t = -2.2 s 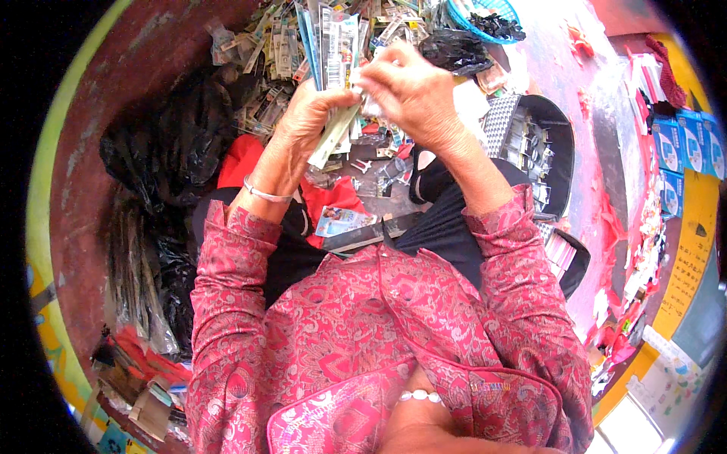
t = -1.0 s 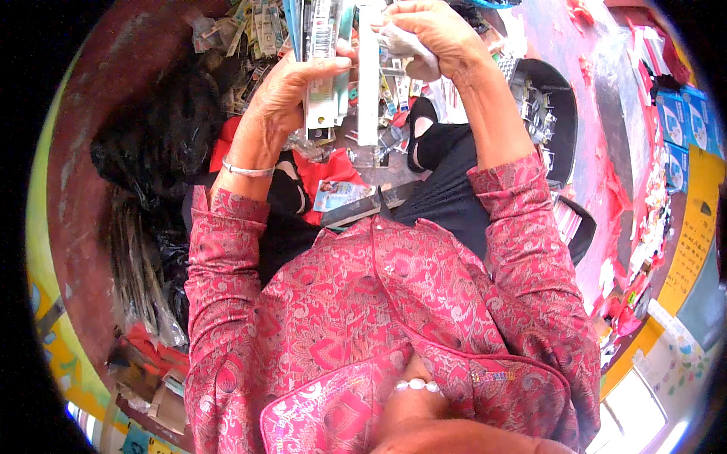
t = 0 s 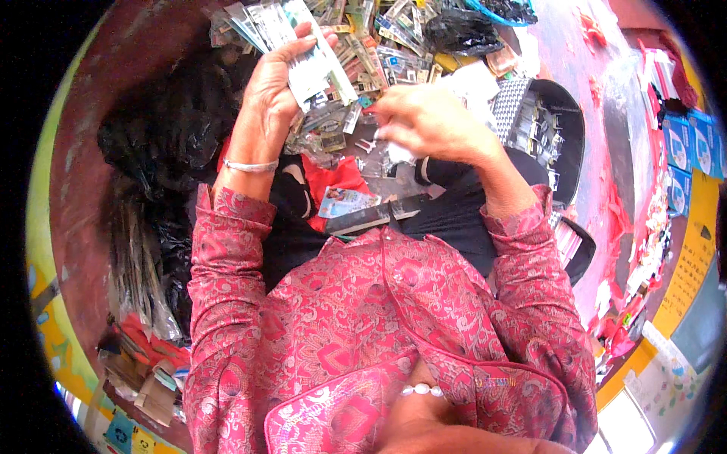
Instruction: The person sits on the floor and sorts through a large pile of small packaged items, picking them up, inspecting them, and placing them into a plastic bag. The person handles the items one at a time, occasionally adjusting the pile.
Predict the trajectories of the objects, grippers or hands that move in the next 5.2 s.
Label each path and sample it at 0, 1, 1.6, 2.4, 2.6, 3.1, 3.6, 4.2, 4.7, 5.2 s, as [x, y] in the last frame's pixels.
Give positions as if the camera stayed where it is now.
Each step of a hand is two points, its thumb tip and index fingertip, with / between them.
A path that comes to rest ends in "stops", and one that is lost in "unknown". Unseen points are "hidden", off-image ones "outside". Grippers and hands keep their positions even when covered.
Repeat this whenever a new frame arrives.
bundle of long packaged pen refills: [290, 48] [313, 43] [292, 49] [307, 41] [298, 48] [283, 48] [301, 47] [325, 42] stops
crumpled white cloth: [398, 148] [415, 115] [392, 122] [400, 113] [403, 110] [409, 104] [367, 112] [402, 75] [399, 76] [373, 57]
long white refill packet: [325, 54] [358, 61] [338, 55] [355, 34] [340, 46] [323, 45] [328, 44] [369, 75] [362, 70] [347, 98]
left hand: [315, 42]/[312, 28] [347, 54]/[340, 42] [323, 48]/[313, 39] [337, 41]/[329, 36] [327, 44]/[317, 38] [314, 44]/[303, 36] [330, 54]/[324, 45] [358, 66]/[349, 53] [365, 71]/[345, 55] [360, 77]/[353, 56]
right hand: [384, 124]/[390, 112] [380, 95]/[378, 105] [387, 95]/[389, 88] [383, 75]/[392, 68] [375, 81]/[383, 76] [406, 70]/[413, 64] [367, 99]/[371, 89] [372, 43]/[371, 46] [376, 42]/[376, 43] [369, 40]/[382, 37]

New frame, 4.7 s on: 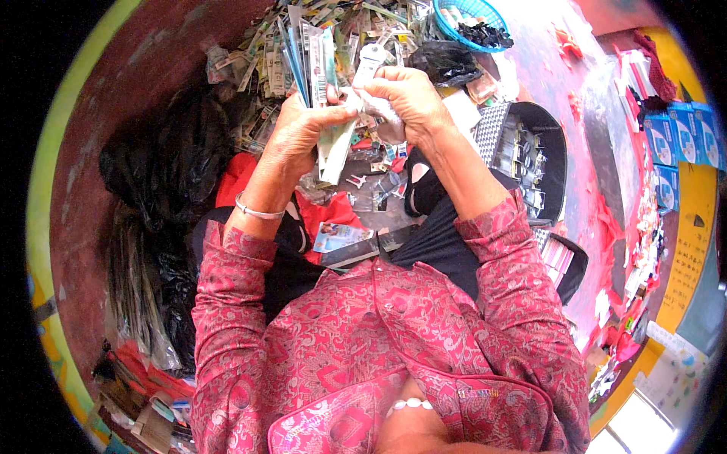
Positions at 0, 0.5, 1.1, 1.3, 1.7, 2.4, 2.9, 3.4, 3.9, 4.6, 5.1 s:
bundle of long packaged pen refills: [316, 82] [313, 83] [324, 87] [316, 91] [323, 96] [351, 106] [349, 115] [350, 120] [350, 110] [340, 95] [311, 95]
crumpled white cloth: [384, 116] [360, 99] [383, 79] [425, 69] [424, 109] [439, 108] [417, 112] [410, 117] [396, 100] [410, 98] [427, 93]
long white refill packet: [351, 111] [338, 138] [358, 125] [354, 123] [377, 113] [392, 113] [375, 116] [370, 129] hidden hidden hidden
refill packet with green end: hidden hidden hidden hidden hidden hidden hidden hidden [353, 113] [354, 116] [366, 89]
left hand: [353, 112]/[335, 97] [349, 118]/[342, 99] [360, 133]/[345, 116] [356, 124]/[339, 108] [352, 129]/[343, 113] [360, 149]/[369, 129] [353, 162]/[369, 142] [355, 158]/[349, 148] [370, 142]/[370, 128] [354, 94]/[376, 100] [332, 93]/[343, 91]
right hand: [363, 84]/[362, 85] [356, 83]/[368, 79] [387, 62]/[395, 59] [423, 47]/[420, 60] [393, 79]/[390, 85] [400, 75]/[400, 79] [382, 82]/[382, 87] [380, 96]/[387, 94] [381, 70]/[391, 81] [383, 62]/[378, 65] [414, 42]/[409, 56]

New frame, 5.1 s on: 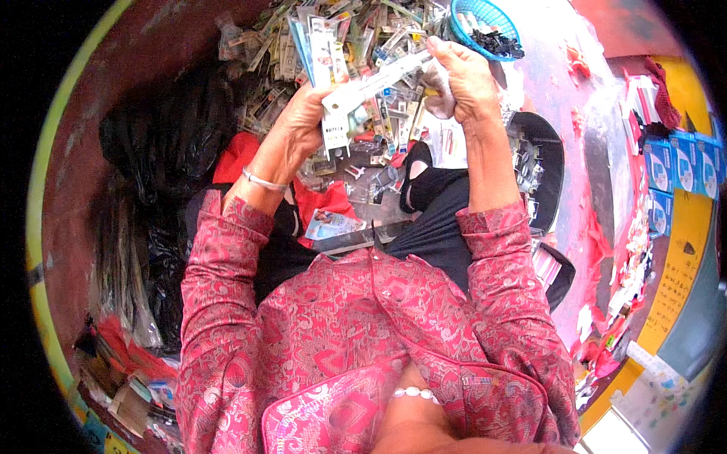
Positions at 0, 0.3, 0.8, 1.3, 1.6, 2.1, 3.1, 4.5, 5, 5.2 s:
bundle of long packaged pen refills: [326, 79] [337, 80] [343, 79] [326, 87] [304, 83] [314, 71] [319, 91] [301, 61] [322, 72] [336, 78]
crumpled white cloth: [438, 91] [430, 88] [372, 87] [423, 76] [420, 91] [382, 142] [426, 65] [391, 113] [375, 149] [408, 101]
refill packet with green end: [381, 79] [390, 79] [385, 72] [380, 65] [390, 33] [348, 72] [356, 103] [372, 39] hidden hidden
white refill packet with black and yellow label: [331, 91] [341, 94] [346, 93] [330, 99] [311, 94] [323, 85] [322, 105] [311, 82] [325, 90] [335, 95]
left hand: [347, 79]/[358, 79] [358, 83]/[362, 85] [371, 99]/[368, 87] [355, 95]/[354, 87] [331, 73]/[345, 67] [347, 73]/[343, 68] [348, 82]/[351, 81] [335, 85]/[342, 65] [348, 91]/[354, 70] [363, 98]/[367, 85]
right hand: [432, 41]/[425, 53] [415, 47]/[410, 57] [388, 63]/[394, 64] [423, 57]/[418, 37] [406, 69]/[400, 69] [360, 111]/[358, 128] [422, 40]/[423, 51] [381, 85]/[375, 98] [365, 123]/[374, 134] [394, 71]/[396, 88]

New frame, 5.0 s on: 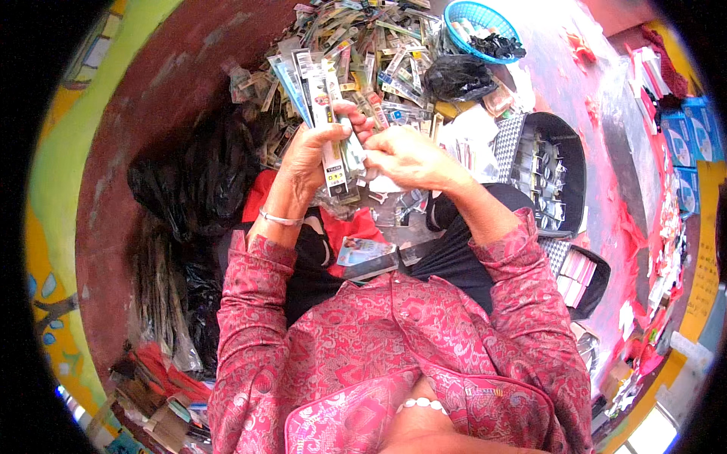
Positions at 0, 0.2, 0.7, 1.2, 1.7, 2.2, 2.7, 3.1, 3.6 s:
bundle of long packaged pen refills: [321, 113] [335, 118] [351, 107] [348, 109] [336, 111] [316, 113] [321, 113] [340, 118] [338, 133]
crumpled white cloth: [384, 179] [407, 128] [409, 126] [425, 119] [430, 92] [404, 120] [389, 172] [362, 139] [408, 119]
white refill packet with black and yellow label: [327, 131] [338, 134] [359, 145] [372, 135] [368, 137] [362, 124] [351, 106] [367, 149] [361, 146]
left hand: [348, 129]/[352, 106] [362, 133]/[366, 119] [359, 115]/[376, 125] [371, 134]/[376, 128] [363, 141]/[364, 128] [337, 113]/[353, 110] [355, 117]/[356, 106] [367, 134]/[369, 124] [355, 133]/[368, 128]
right hand: [370, 156]/[382, 165] [387, 102]/[395, 117] [387, 96]/[387, 104] [408, 77]/[408, 85] [424, 65]/[431, 63] [398, 99]/[395, 93] [365, 144]/[373, 160] [364, 113]/[372, 106] [390, 91]/[376, 70]

